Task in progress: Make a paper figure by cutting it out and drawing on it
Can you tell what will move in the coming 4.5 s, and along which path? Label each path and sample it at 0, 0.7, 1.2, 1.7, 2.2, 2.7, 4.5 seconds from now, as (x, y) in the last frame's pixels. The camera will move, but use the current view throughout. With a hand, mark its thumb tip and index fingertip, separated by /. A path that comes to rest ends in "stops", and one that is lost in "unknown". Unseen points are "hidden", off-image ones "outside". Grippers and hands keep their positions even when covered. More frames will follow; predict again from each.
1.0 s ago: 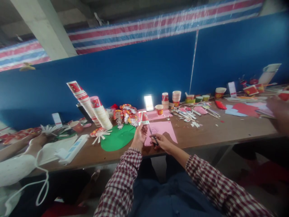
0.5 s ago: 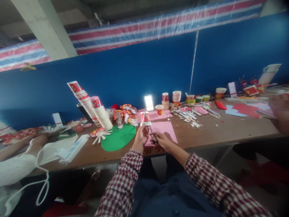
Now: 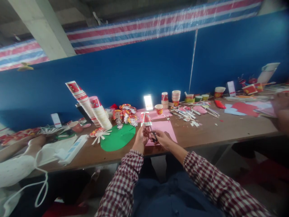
dark-handled scissors: (154, 135) (154, 135) (152, 128) stops
left hand: (144, 123)/(146, 126) (145, 122)/(147, 125) (145, 118)/(147, 118) (146, 120)/(149, 120) (146, 121)/(149, 122) (145, 121)/(147, 121) (147, 121)/(148, 124)
right hand: (149, 135)/(149, 135) (149, 134)/(150, 134) (149, 127)/(149, 128) stops

